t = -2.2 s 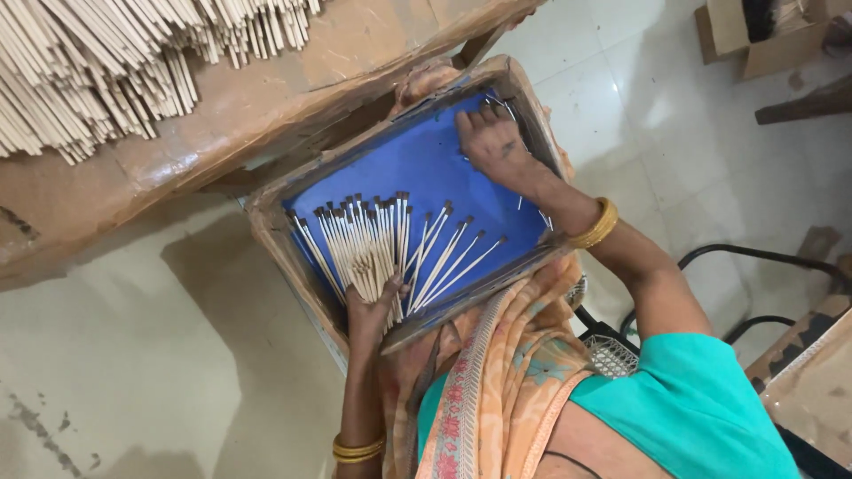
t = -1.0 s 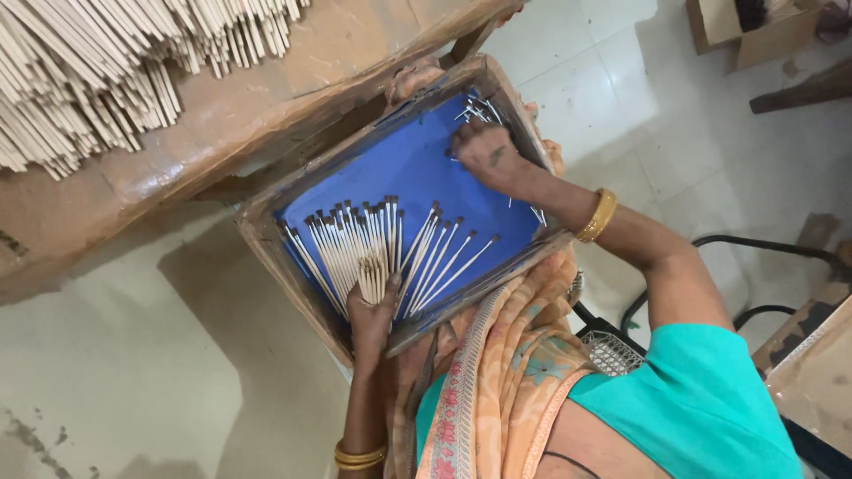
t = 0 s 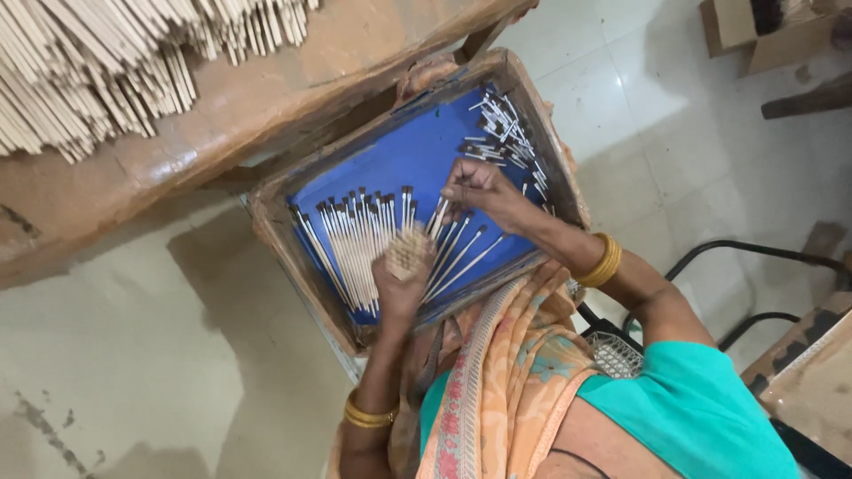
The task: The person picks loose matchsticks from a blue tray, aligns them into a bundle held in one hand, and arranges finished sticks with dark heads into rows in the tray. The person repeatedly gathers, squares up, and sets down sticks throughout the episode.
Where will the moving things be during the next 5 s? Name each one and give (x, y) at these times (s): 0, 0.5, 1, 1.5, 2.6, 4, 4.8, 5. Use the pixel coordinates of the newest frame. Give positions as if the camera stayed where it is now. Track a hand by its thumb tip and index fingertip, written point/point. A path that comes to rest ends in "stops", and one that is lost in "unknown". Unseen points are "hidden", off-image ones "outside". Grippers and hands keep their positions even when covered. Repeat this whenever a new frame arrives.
bundle of plain wooden sticks: (409, 253) (362, 249) (370, 243) (419, 252) (403, 248) (405, 255) (404, 266) (390, 262)
left hand: (428, 255)/(423, 246) (397, 247)/(388, 243) (403, 243)/(394, 238) (439, 261)/(431, 249) (429, 247)/(432, 239) (436, 253)/(435, 242) (423, 270)/(421, 263) (418, 267)/(414, 264)
right hand: (449, 195)/(450, 197) (553, 391)/(537, 311) unknown

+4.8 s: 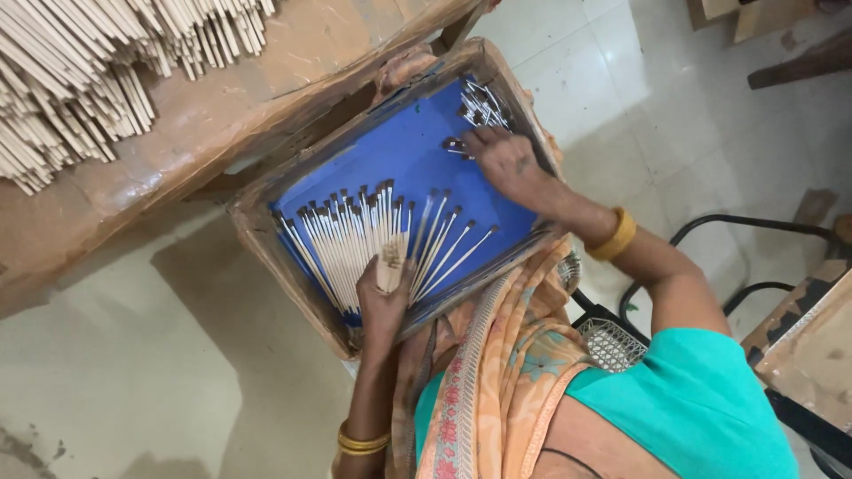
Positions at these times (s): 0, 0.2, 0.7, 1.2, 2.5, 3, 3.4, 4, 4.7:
bundle of plain wooden sticks: (390, 265) (375, 262) (385, 253) (396, 246) (376, 258) (414, 275) (366, 263) (386, 255) (369, 260)
left hand: (410, 267)/(407, 260) (404, 265)/(401, 261) (410, 250)/(413, 238) (422, 250)/(418, 242) (408, 255)/(406, 241) (422, 270)/(410, 257) (392, 262)/(371, 247) (417, 253)/(412, 241) (393, 266)/(384, 259)
right hand: (472, 158)/(473, 135) (468, 140)/(459, 124) (442, 168)/(440, 166) (436, 198)/(441, 198) (434, 187)/(434, 191) (431, 194)/(433, 198) (449, 136)/(438, 123) (433, 197)/(436, 199) (443, 156)/(439, 145)

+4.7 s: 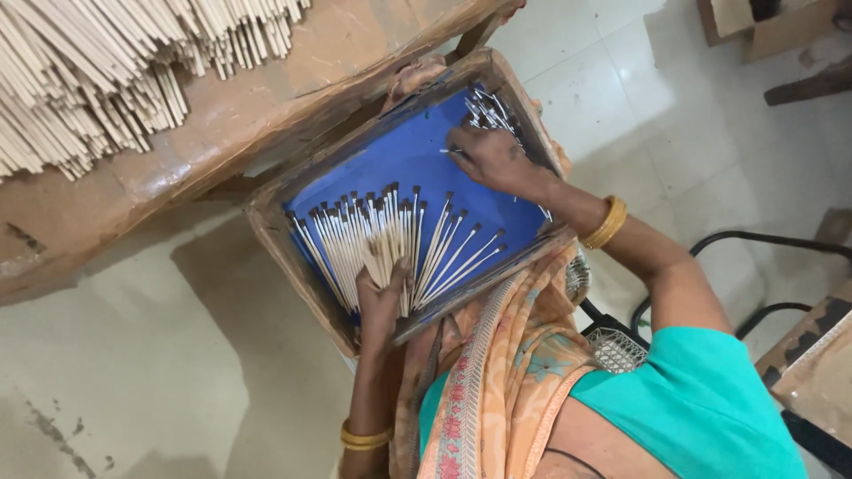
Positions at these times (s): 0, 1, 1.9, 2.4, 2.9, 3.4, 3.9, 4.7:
bundle of plain wooden sticks: (382, 258) (428, 269) (402, 255) (410, 255) (393, 267) (397, 255) (418, 260) (396, 251)
left hand: (405, 265)/(397, 258) (426, 277)/(424, 263) (427, 249)/(431, 243) (437, 255)/(434, 248) (413, 269)/(412, 266) (421, 252)/(424, 241) (428, 259)/(426, 255) (420, 251)/(430, 239)
right hand: (457, 161)/(453, 150) (469, 205)/(467, 199) (461, 186)/(458, 189) (456, 203)/(459, 204) (479, 155)/(472, 138) (451, 171)/(450, 168) (452, 185)/(456, 181) (449, 183)/(446, 184)

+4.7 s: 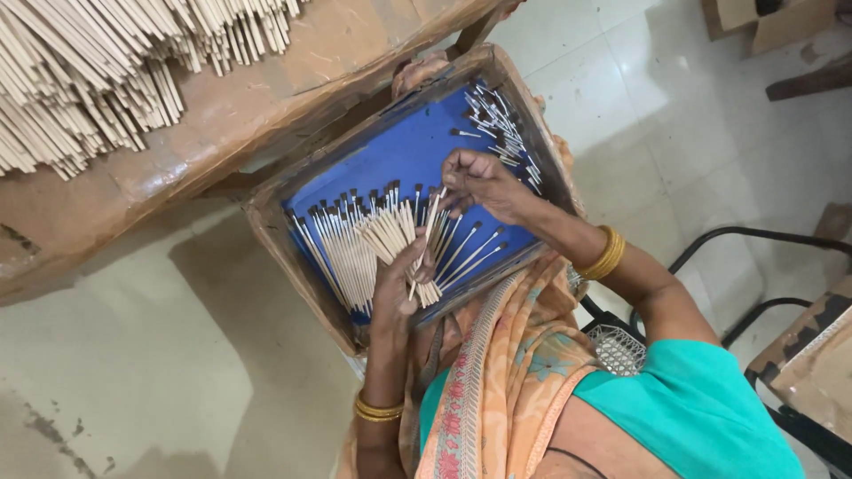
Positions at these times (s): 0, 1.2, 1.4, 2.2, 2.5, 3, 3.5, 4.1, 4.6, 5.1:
bundle of plain wooden sticks: (395, 246) (386, 255) (391, 255) (392, 266) (375, 259) (405, 241) (409, 247) (432, 267) (382, 255) (398, 255)
left hand: (419, 246)/(429, 234) (413, 252)/(411, 243) (418, 254)/(419, 242) (402, 272)/(397, 262) (394, 259)/(368, 241) (434, 238)/(435, 224) (435, 244)/(441, 227) (429, 268)/(426, 247) (408, 256)/(410, 250) (432, 253)/(433, 243)
right hand: (449, 177)/(446, 178) (443, 179)/(442, 179) (443, 191)/(441, 192) (481, 143)/(471, 134) (473, 131)/(466, 117) (467, 147)/(466, 132) (464, 171)/(462, 175) (449, 197)/(451, 199) (435, 186)/(433, 177) (444, 201)/(449, 201)

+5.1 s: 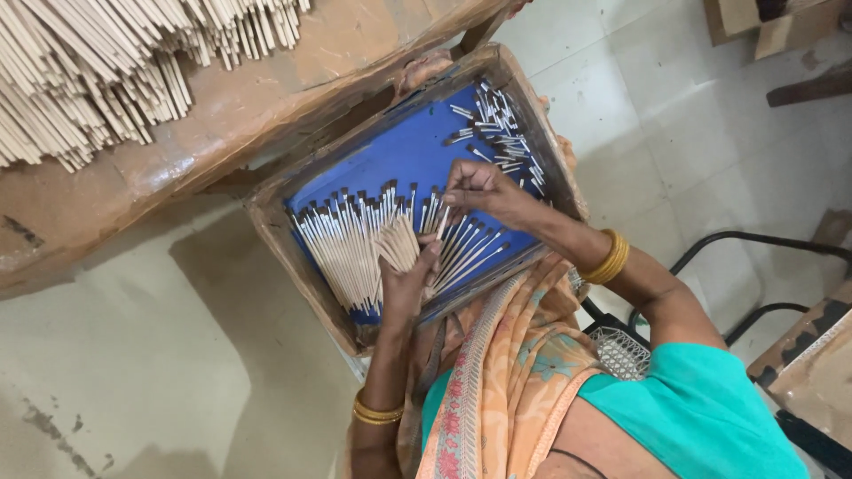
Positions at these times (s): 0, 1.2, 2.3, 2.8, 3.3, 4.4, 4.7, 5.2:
bundle of plain wooden sticks: (399, 249) (395, 245) (395, 242) (403, 250) (388, 247) (379, 251) (385, 251) (393, 245)
left hand: (434, 248)/(435, 238) (428, 249)/(428, 236) (419, 242)/(430, 229) (415, 253)/(413, 245) (419, 244)/(420, 235) (392, 255)/(379, 235) (418, 247)/(417, 232) (430, 247)/(431, 234)
right hand: (447, 195)/(452, 196) (448, 184)/(449, 185) (453, 167)/(453, 172) (446, 163)/(451, 158) (445, 173)/(443, 172) (452, 134)/(451, 127) (446, 183)/(441, 183) (446, 194)/(443, 197)

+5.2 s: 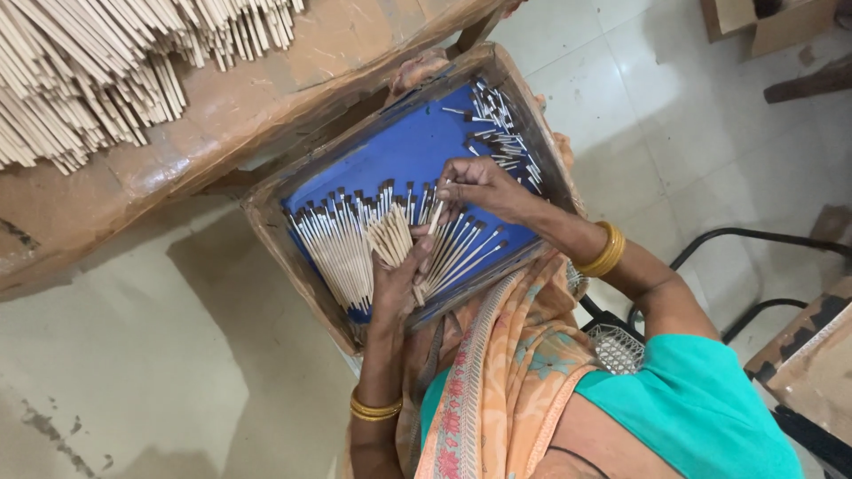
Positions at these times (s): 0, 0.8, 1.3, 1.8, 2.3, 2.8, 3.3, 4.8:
left hand: (429, 245)/(430, 232) (403, 249)/(402, 246) (419, 249)/(420, 237) (405, 259)/(401, 237) (392, 269)/(388, 246) (415, 244)/(419, 232) (423, 255)/(431, 249) (418, 254)/(421, 240)
right hand: (444, 191)/(441, 195) (433, 150)/(434, 148) (443, 181)/(442, 186) (454, 144)/(455, 138) (464, 130)/(450, 129) (448, 172)/(444, 175) (464, 185)/(464, 188) (442, 192)/(442, 194)

